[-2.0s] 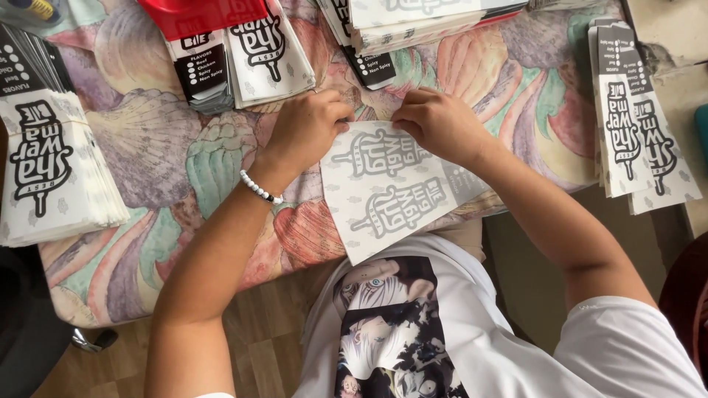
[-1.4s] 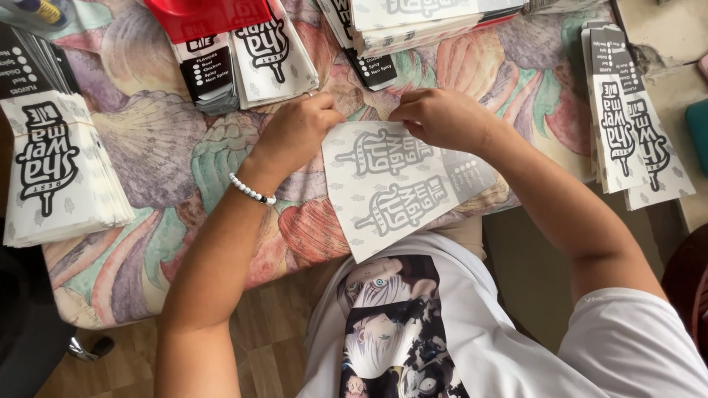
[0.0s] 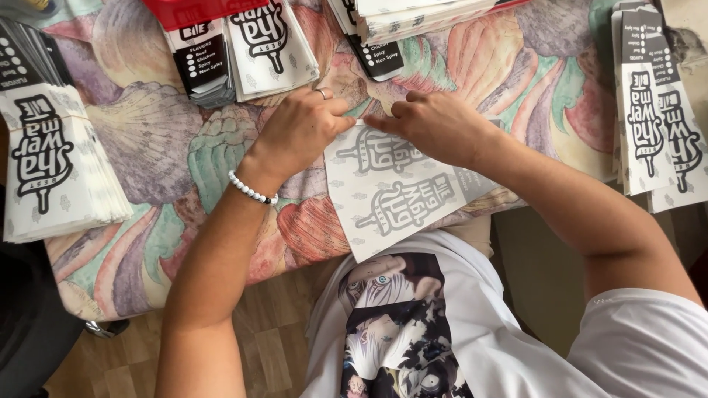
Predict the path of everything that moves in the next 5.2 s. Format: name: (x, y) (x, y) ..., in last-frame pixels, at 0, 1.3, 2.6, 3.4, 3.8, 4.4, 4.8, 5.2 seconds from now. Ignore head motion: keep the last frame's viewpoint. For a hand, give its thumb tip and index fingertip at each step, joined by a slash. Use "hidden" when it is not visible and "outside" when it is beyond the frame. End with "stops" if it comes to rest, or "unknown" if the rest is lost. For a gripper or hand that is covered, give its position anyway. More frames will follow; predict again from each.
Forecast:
left hand: (340, 119)/(344, 132) (353, 179)/(351, 147) (351, 157)/(353, 122) (353, 159)/(355, 122) (347, 140)/(355, 122) (345, 128)/(352, 127) (344, 116)/(349, 120) (345, 120)/(346, 131)
right hand: (403, 127)/(375, 122) (401, 130)/(383, 126) (370, 135)/(374, 137) (459, 116)/(444, 119) (466, 117)/(448, 117) (471, 124)/(444, 118) (472, 118)/(454, 111) (468, 121)/(455, 113)

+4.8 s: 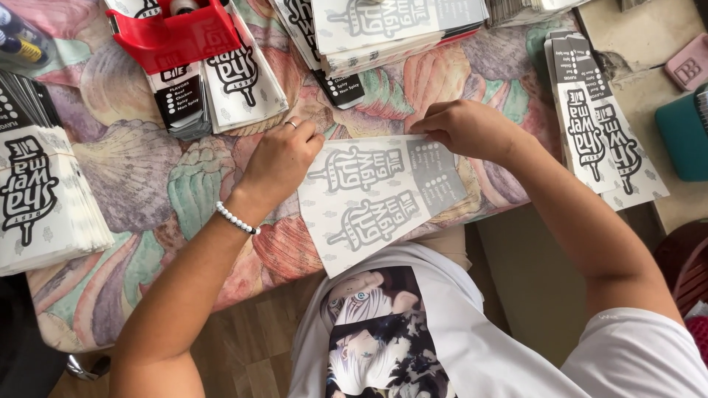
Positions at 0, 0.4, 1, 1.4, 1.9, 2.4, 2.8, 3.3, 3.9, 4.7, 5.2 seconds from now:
left hand: (310, 141)/(315, 145) (311, 145)/(313, 155) (313, 151)/(318, 157) (316, 152)/(320, 152) (314, 158)/(324, 147) (315, 158)/(333, 143) (317, 158)/(332, 143) (326, 158)/(327, 146) (315, 148)/(323, 142) (312, 145)/(324, 136) (307, 142)/(319, 134)
right hand: (428, 137)/(411, 132) (425, 140)/(413, 134) (420, 145)/(415, 137) (423, 142)/(418, 138) (428, 146)/(414, 143) (434, 145)/(428, 142) (442, 136)/(431, 121) (428, 143)/(420, 140) (428, 143)/(424, 141) (433, 141)/(407, 140) (428, 141)/(411, 136)

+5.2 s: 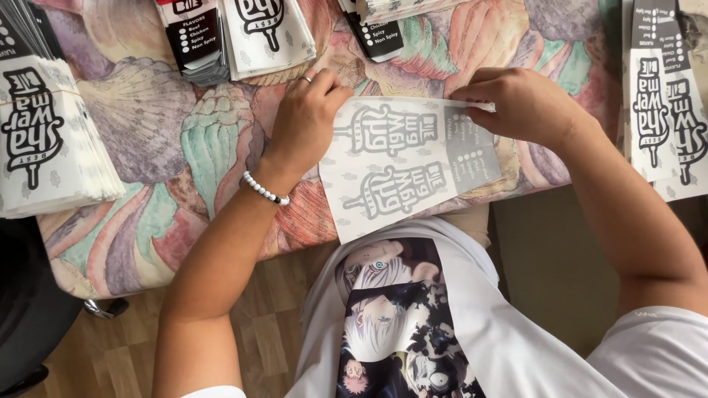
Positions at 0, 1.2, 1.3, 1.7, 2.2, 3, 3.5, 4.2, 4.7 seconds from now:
white printed shawarma paper wrapper: (405, 158) (405, 156) (405, 156) (404, 157) (402, 161) (403, 163) (406, 162) (396, 165) (388, 162)
left hand: (334, 97)/(347, 89) (338, 91)/(342, 90) (341, 95)/(347, 85) (346, 99)/(363, 104) (351, 101)/(354, 111) (338, 115)/(382, 102) (343, 124)/(390, 98) (360, 120)/(382, 105) (339, 120)/(356, 102)
right hand: (470, 106)/(450, 100) (459, 103)/(453, 102) (459, 103)/(452, 100) (457, 103)/(449, 101) (465, 111)/(438, 103) (457, 115)/(407, 101) (468, 120)/(457, 117) (428, 129)/(417, 116) (442, 130)/(436, 119)

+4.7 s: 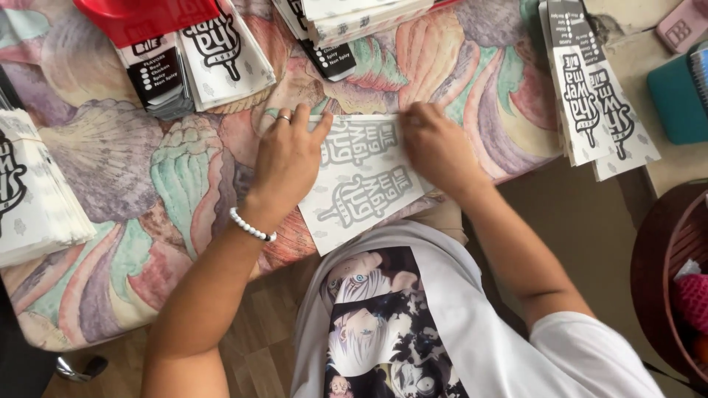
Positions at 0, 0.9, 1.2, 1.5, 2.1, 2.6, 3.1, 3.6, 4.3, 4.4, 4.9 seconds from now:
white printed shawarma paper wrapper: (363, 174) (363, 174) (366, 173) (367, 174) (370, 172) (360, 177) (422, 90) (408, 92) (407, 122) (406, 120) (399, 115)
left hand: (311, 139)/(325, 121) (332, 157)/(323, 118) (324, 158)/(313, 120) (284, 147)/(274, 121) (377, 159)/(379, 119) (366, 153)/(361, 121) (381, 100)/(372, 98) (365, 121)/(363, 106) (343, 123)/(329, 96) (334, 118)/(329, 101) (320, 126)/(328, 119)
right hand: (408, 138)/(402, 129) (375, 140)/(368, 127) (426, 135)/(420, 127) (435, 135)/(428, 125) (407, 136)/(398, 125) (416, 130)/(415, 133) (499, 95)/(580, 26) (452, 115)/(453, 109) (395, 88)/(396, 81) (392, 86)/(394, 82) (375, 174)/(372, 167)

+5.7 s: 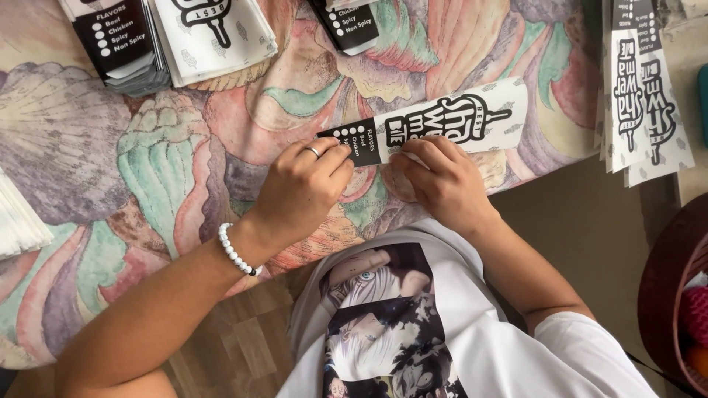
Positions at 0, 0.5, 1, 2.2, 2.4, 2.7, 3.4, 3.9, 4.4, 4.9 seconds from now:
left hand: (345, 165)/(346, 165) (350, 165)/(352, 164) (349, 166)/(347, 167) (321, 164)/(353, 164) (319, 168)/(357, 162) (306, 172)/(356, 165) (306, 168)/(358, 159) (338, 173)/(353, 166) (339, 177)/(366, 162) (347, 173)/(384, 152)
right hand: (401, 162)/(396, 161) (424, 159)/(420, 158) (452, 157)/(449, 155) (482, 152)/(466, 148) (484, 153)/(465, 149) (483, 156)/(467, 147) (480, 157)/(467, 147) (368, 136)/(372, 132) (512, 86)/(506, 83) (573, 78)/(579, 49)

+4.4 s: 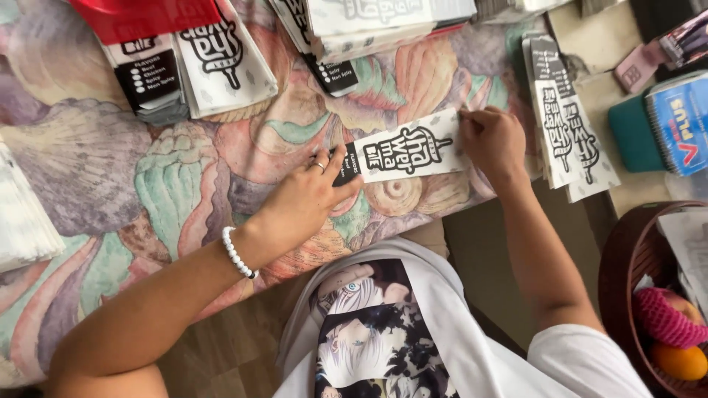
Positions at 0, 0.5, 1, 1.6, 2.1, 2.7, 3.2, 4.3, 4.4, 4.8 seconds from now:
white printed shawarma paper wrapper: (394, 153) (404, 146) (391, 148) (397, 148) (401, 154) (398, 153) (391, 152) (423, 168) (426, 160) (452, 142)
left hand: (330, 194)/(353, 182) (337, 191)/(368, 172) (325, 188)/(364, 174) (330, 192)/(357, 175) (349, 179)/(364, 179) (337, 187)/(382, 182) (347, 184)/(384, 183) (381, 157)/(378, 156) (399, 153)/(401, 153) (400, 130)/(412, 135)
right hand: (468, 122)/(463, 120) (507, 109)/(508, 88) (474, 129)/(474, 117) (464, 161)/(464, 151) (438, 180)/(434, 179) (456, 180)/(447, 175) (420, 148)/(405, 130) (436, 167)/(443, 141) (436, 157)/(437, 142) (484, 152)/(505, 116)

